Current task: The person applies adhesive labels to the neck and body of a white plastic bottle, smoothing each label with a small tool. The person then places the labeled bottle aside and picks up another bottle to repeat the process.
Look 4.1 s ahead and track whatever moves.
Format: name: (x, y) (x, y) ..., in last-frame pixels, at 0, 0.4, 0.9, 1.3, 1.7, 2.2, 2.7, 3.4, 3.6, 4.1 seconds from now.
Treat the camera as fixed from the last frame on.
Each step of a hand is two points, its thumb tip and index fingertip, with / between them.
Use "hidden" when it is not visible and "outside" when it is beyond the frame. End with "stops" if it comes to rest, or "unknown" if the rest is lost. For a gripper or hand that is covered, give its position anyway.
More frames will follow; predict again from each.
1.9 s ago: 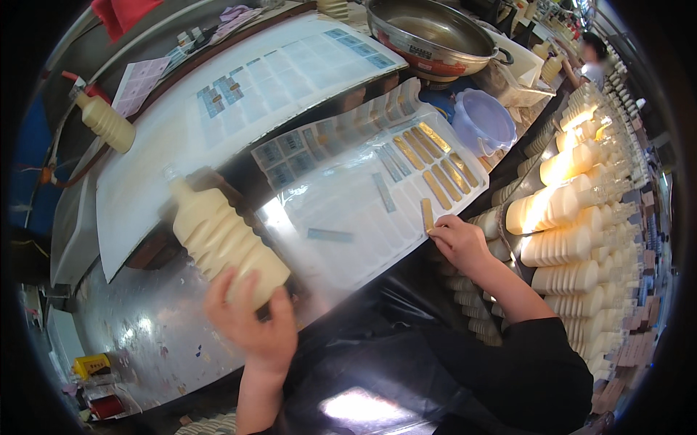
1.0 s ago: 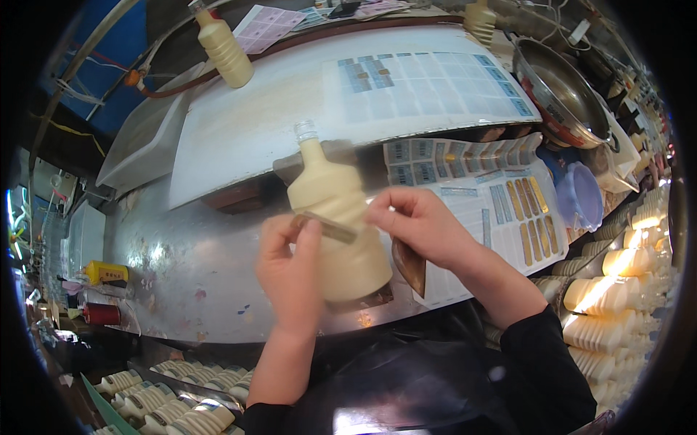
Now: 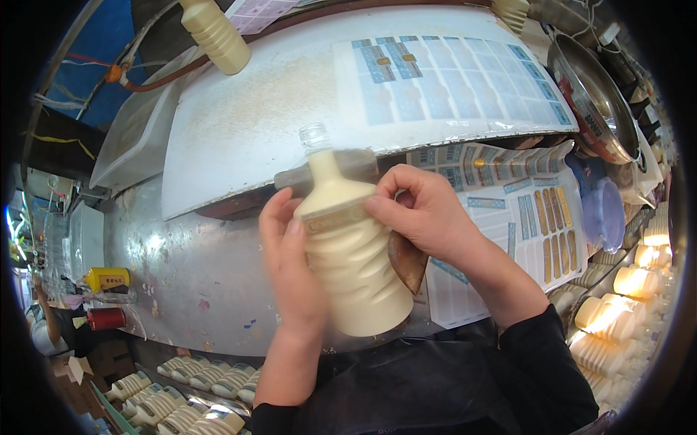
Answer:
flat brown scraper: (407, 257) (417, 245) (406, 259) (410, 253) (407, 257) (412, 252) (406, 257) stops
left hand: (304, 216)/(291, 199) (328, 210)/(313, 195) (327, 210)/(315, 194) (317, 208)/(311, 190) (316, 209)/(314, 189) (315, 211)/(310, 190) (327, 212)/(314, 191) (326, 210)/(315, 189) unknown
right hand: (367, 202)/(380, 205) (377, 185)/(378, 175) (360, 207)/(365, 190) (366, 193)/(365, 184) (363, 198)/(364, 187) (370, 186)/(363, 180) (365, 196)/(363, 189) (365, 203)/(368, 191) stops

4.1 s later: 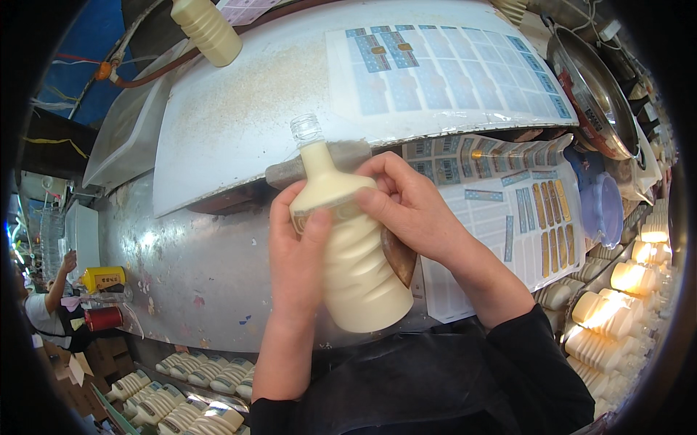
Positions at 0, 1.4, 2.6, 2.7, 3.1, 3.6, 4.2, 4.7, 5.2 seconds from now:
flat brown scraper: (399, 254) (372, 195) (405, 250) (405, 250) (406, 250) (407, 251) (405, 251) (403, 251) (387, 255)
left hand: (318, 205)/(309, 183) (315, 203)/(315, 182) (318, 200)/(314, 185) (328, 198)/(313, 182) (301, 205)/(314, 184) (288, 204)/(311, 185) (301, 204)/(318, 185) (268, 213)/(310, 184) (303, 200)/(319, 186)
right hand: (357, 195)/(362, 183) (391, 202)/(391, 185) (367, 192)/(360, 176) (366, 192)/(359, 176) (367, 193)/(360, 175) (368, 193)/(363, 176) (368, 195)/(363, 176) (370, 201)/(369, 173) (348, 217)/(364, 183)

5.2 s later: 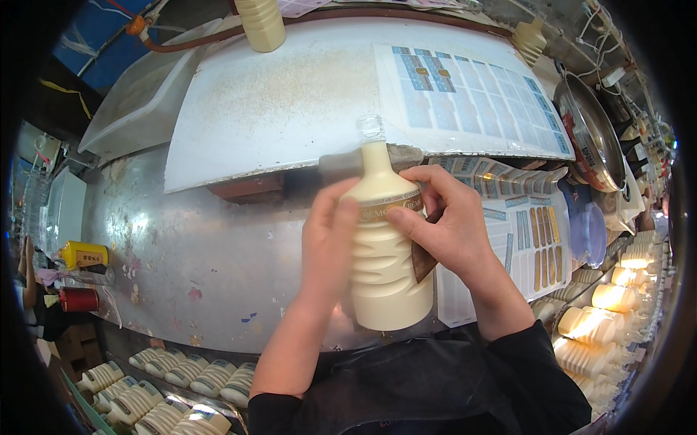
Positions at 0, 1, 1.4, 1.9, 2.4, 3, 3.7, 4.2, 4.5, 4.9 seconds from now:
flat brown scraper: (425, 252) (423, 253) (424, 254) (429, 253) (434, 284) (429, 257) (428, 256) (431, 252) (423, 265) (431, 259)
left hand: (347, 194)/(359, 184) (353, 203)/(357, 182) (343, 211)/(347, 188) (356, 202)/(352, 186) (338, 206)/(336, 181) (350, 200)/(342, 186) (348, 191)/(343, 188) (354, 193)/(343, 185) (359, 198)/(340, 184) (360, 197)/(343, 187)
right hand: (394, 214)/(407, 185) (394, 214)/(406, 186) (394, 215)/(405, 183) (409, 202)/(410, 177) (405, 240)/(401, 197) (398, 201)/(386, 186) (392, 203)/(384, 184) (402, 195)/(383, 181) (385, 209)/(387, 190) (398, 204)/(382, 183)

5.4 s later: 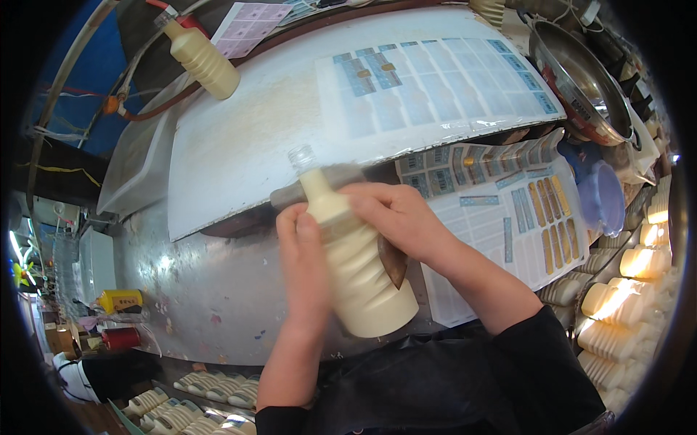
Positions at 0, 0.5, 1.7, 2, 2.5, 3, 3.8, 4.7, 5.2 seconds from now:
flat brown scraper: (393, 260) (347, 187) hidden hidden hidden (291, 194) (374, 164) (368, 165) (368, 161)
left hand: (301, 214)/(311, 207) (302, 224)/(322, 211) (288, 231)/(313, 214) (287, 233)/(312, 214) (283, 235)/(311, 216) (324, 229)/(313, 215) (293, 225)/(321, 210) (299, 226)/(324, 210) (361, 283)/(306, 239)
right hand: (354, 201)/(339, 200) (356, 192)/(353, 156) (344, 294)/(308, 276) (329, 274)/(292, 256) (323, 269)/(299, 259) (315, 202)/(304, 163) (373, 174)/(378, 135) (375, 179)/(374, 138) (376, 165)/(379, 127)

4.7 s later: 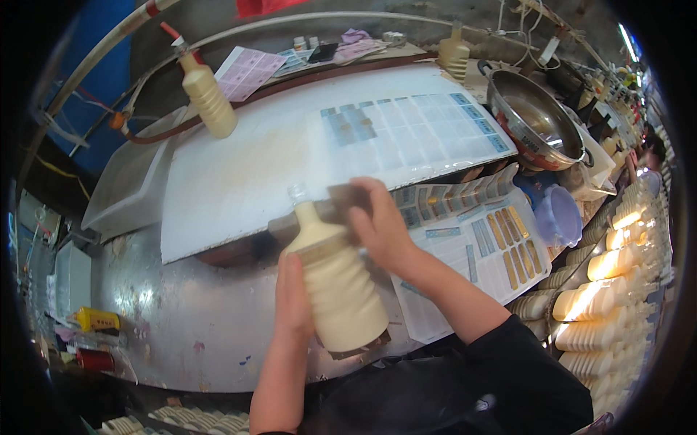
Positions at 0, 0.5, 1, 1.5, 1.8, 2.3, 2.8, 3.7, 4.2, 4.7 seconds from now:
blue label with gold emblem: (362, 123) (362, 123) (362, 123) (365, 131) (374, 137) (397, 136) (385, 193) (351, 326) stops
flat brown scraper: (348, 202) (349, 199) (390, 176) (401, 195) (414, 226) (412, 204) (431, 257) (413, 317) (402, 347) (405, 346)
left hand: (289, 253)/(309, 242) (343, 303)/(295, 264) (347, 316)/(297, 277) (346, 313)/(293, 277) (344, 313)/(293, 281) (339, 315)/(293, 284) (350, 334)/(296, 304) (321, 323)/(297, 297) (333, 321)/(300, 295) (335, 320)/(302, 294)
right hand: (354, 213)/(354, 181) (355, 202)/(358, 172) (380, 143)/(376, 137) (388, 158)/(382, 154) (402, 182)/(394, 178) (407, 164)/(404, 161) (410, 218)/(402, 214) (406, 313)/(387, 310) (363, 313)/(365, 295) (366, 312)/(363, 296)

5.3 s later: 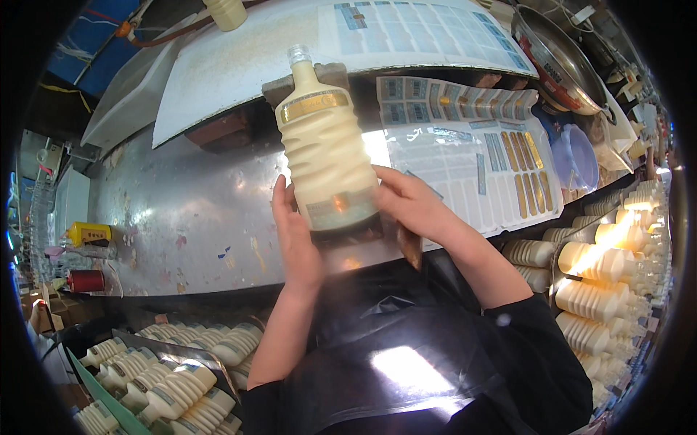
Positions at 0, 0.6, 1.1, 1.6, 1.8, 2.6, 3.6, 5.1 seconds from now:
flat brown scraper: (409, 245) (399, 250) (399, 248) (411, 186) (416, 198) (392, 244) (393, 240) (390, 172)
left hand: (297, 208)/(285, 177) (311, 210)/(292, 182) (312, 204)/(292, 182) (293, 208)/(292, 181) (299, 207)/(293, 183) (318, 202)/(292, 183) (306, 204)/(292, 181) (307, 209)/(292, 182)
right hand: (370, 188)/(358, 171) (363, 194)/(358, 172) (363, 196)/(360, 172) (412, 151)/(388, 154) (403, 159)/(384, 159) (358, 196)/(362, 174) (367, 192)/(359, 174) (389, 172)/(398, 145)

